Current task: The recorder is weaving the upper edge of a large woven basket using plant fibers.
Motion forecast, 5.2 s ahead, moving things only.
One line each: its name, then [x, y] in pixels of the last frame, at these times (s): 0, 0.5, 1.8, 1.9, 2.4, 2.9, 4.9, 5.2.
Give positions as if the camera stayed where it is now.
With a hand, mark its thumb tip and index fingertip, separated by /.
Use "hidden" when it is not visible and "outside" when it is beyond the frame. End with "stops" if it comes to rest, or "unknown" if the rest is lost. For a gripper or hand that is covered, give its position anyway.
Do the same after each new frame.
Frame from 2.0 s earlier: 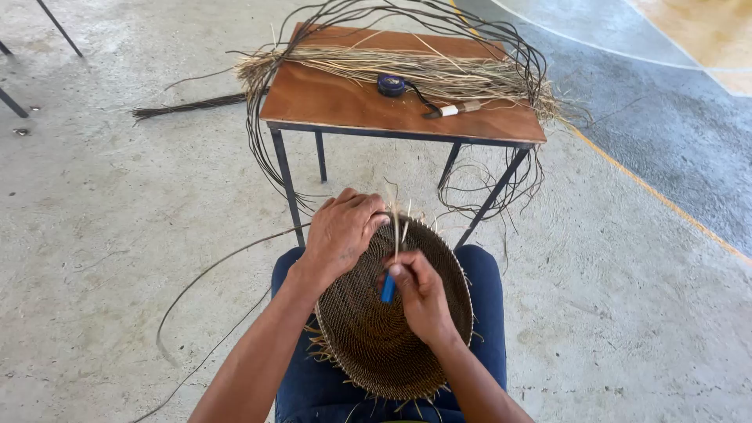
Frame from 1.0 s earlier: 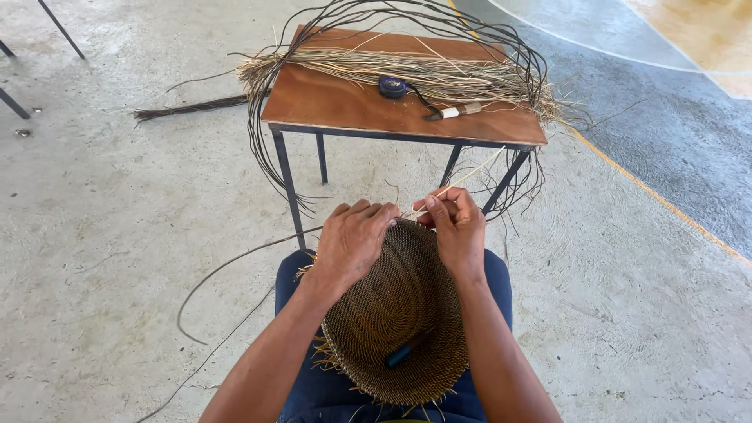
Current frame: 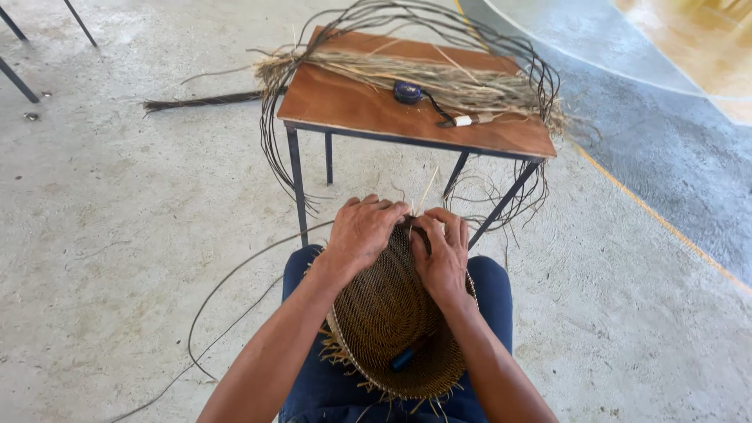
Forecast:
pale weaving fiber strand: [423, 197] [452, 270] [406, 323] [414, 309] [421, 320] [424, 192] hidden [424, 252]
long dark fiber strand: [215, 290] [209, 304] [208, 291] [211, 291] [204, 297] [203, 305] [200, 311] [198, 315]
left hand: [396, 216]/[405, 208] [381, 211]/[393, 210] [378, 229]/[400, 216] [377, 229]/[399, 217] [390, 226]/[389, 217] [389, 221]/[393, 214] [384, 217]/[387, 215] [383, 217]/[386, 215]
right hand: [414, 236]/[418, 222] [501, 339]/[493, 311] [424, 206]/[421, 208] [424, 206]/[420, 209] [413, 213]/[409, 216] [398, 249]/[403, 232] unknown

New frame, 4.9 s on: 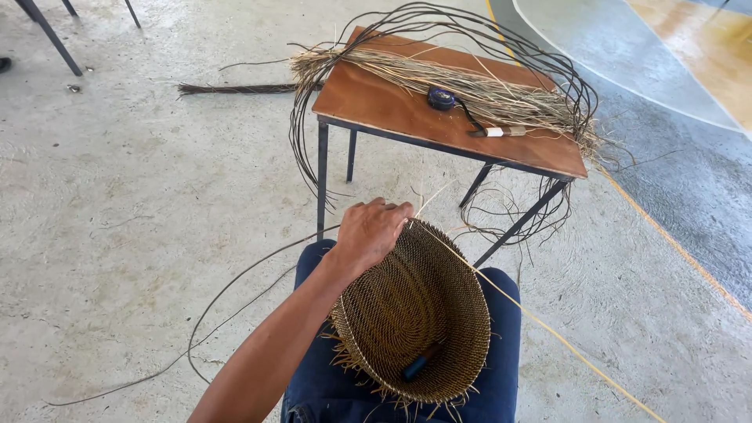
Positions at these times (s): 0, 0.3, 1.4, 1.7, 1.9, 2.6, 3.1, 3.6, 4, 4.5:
pale weaving fiber strand: hidden [445, 255] [463, 175] [462, 175] [459, 174] [476, 178] [456, 183] [458, 305] [416, 318] [426, 313]
left hand: [405, 217]/[408, 216] [404, 217]/[407, 216] [413, 220]/[417, 214] [403, 220]/[421, 211] [400, 216]/[420, 209] [414, 227]/[436, 216] [405, 218]/[417, 213] [404, 216]/[415, 212] [408, 215]/[421, 213] [404, 234]/[429, 205]

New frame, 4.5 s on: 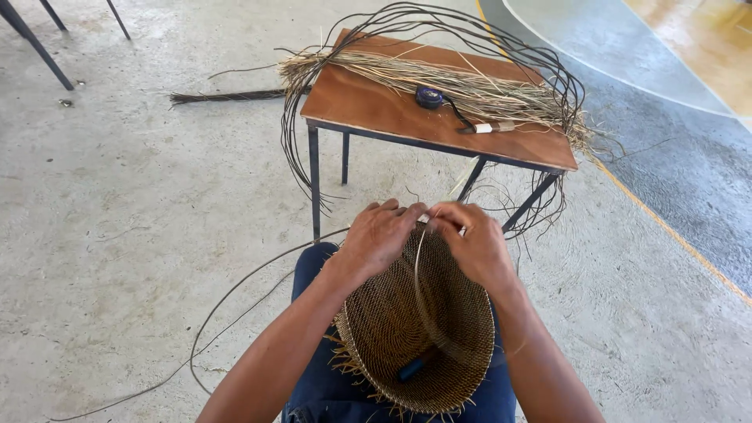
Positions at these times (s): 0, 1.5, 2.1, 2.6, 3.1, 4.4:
pale weaving fiber strand: [423, 311] [440, 310] [435, 274] [395, 263] [424, 314] [401, 313]
left hand: [399, 233]/[423, 203] [412, 227]/[415, 218] [405, 218]/[409, 217] [403, 218]/[406, 214] [408, 225]/[412, 218] [400, 217]/[411, 213]
right hand: [433, 230]/[430, 229] [427, 220]/[428, 222] [454, 252]/[459, 245] [395, 304]/[384, 302] [501, 209]/[491, 211] [418, 284]/[415, 269]

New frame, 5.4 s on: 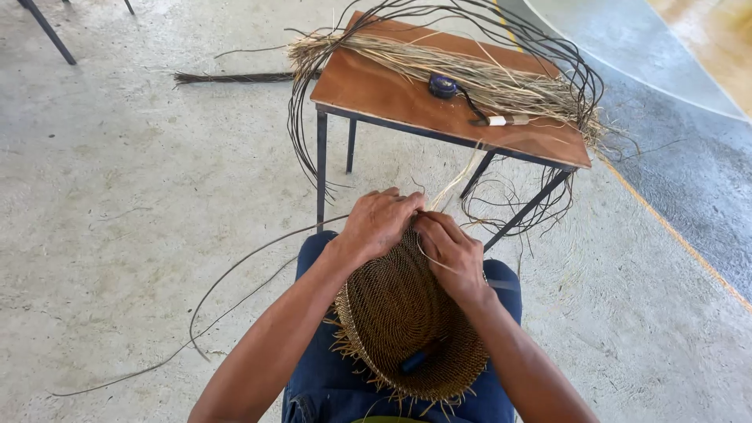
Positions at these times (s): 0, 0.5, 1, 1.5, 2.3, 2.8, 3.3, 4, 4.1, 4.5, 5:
pale weaving fiber strand: [439, 263] [386, 278] [409, 253] [418, 253] [445, 187] [409, 232] [389, 304] [464, 262] [468, 259] [470, 258] [460, 236]
left hand: [409, 211]/[416, 206] [408, 211]/[416, 206] [407, 211]/[417, 206] [412, 218]/[432, 211] [406, 212]/[407, 206] [405, 208]/[408, 206] [405, 209]/[405, 207] [416, 219]/[421, 213] stops
right hand: [421, 233]/[419, 221] [425, 287]/[407, 268] [415, 269]/[404, 268] [413, 303]/[409, 297] [412, 242]/[420, 228] [397, 262]/[404, 257] [360, 378]/[361, 373] [450, 195]/[452, 193] [452, 193]/[453, 191] [451, 193]/[449, 191] [433, 208]/[431, 215]

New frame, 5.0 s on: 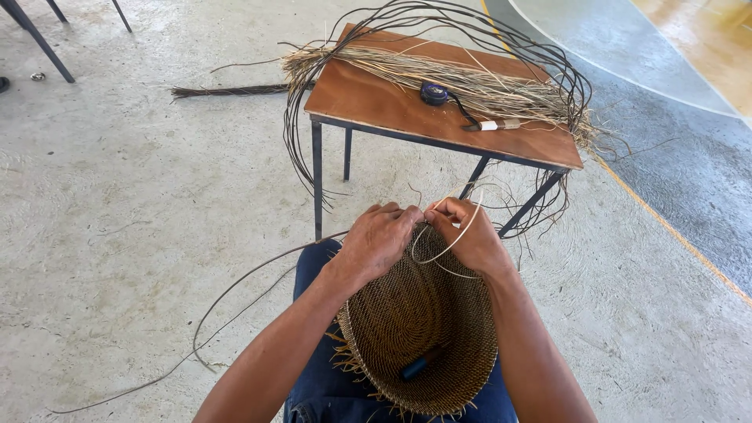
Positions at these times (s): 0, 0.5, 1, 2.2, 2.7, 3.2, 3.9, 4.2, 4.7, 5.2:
blue-handled tool: [416, 367] [416, 367] [416, 367] [467, 170] [462, 175] [454, 176] [472, 178] [467, 182] [456, 181] [479, 173]
pale weaving fiber strand: [456, 241] [453, 243] [438, 223] [466, 241] [469, 247] [469, 264] stops
right hand: [428, 214]/[426, 221] [427, 218]/[427, 220] [441, 339]/[432, 334] [451, 177]/[451, 174] [440, 184]/[448, 187] [430, 189]/[444, 185] [449, 184]/[459, 187] [441, 190]/[458, 191] [432, 190]/[445, 192] [458, 176]/[467, 183]

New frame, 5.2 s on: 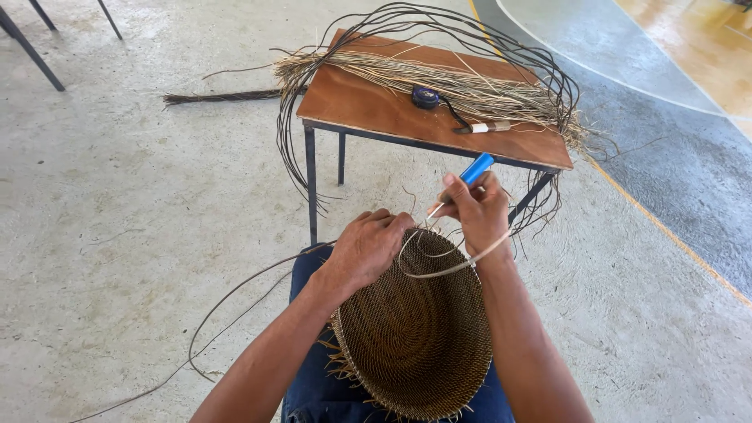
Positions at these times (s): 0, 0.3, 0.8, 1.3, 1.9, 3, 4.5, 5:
blue-handled tool: [471, 175] [450, 181] [452, 171] [441, 178] [439, 177] [396, 332] [402, 373] [402, 373]
pale weaving fiber strand: [463, 266] [457, 257] [459, 260] [461, 265] [460, 261] [435, 231] [431, 208] [370, 295]
long dark fiber strand: [220, 303] [222, 303] [221, 303] [214, 304] [225, 301] [208, 302] [207, 325] [206, 322]
left hand: [401, 234]/[407, 223] [400, 235]/[400, 223] [400, 231]/[402, 223] [395, 243]/[405, 216] [395, 242]/[405, 209] [399, 223]/[403, 217] [384, 221]/[403, 214] [393, 224]/[399, 216]
right hand: [450, 178]/[460, 185] [428, 186]/[439, 194] [431, 179]/[443, 184] [418, 187]/[431, 192] [417, 186]/[429, 192] [400, 352]/[416, 339] [424, 299]/[422, 266] [346, 385]/[340, 381]

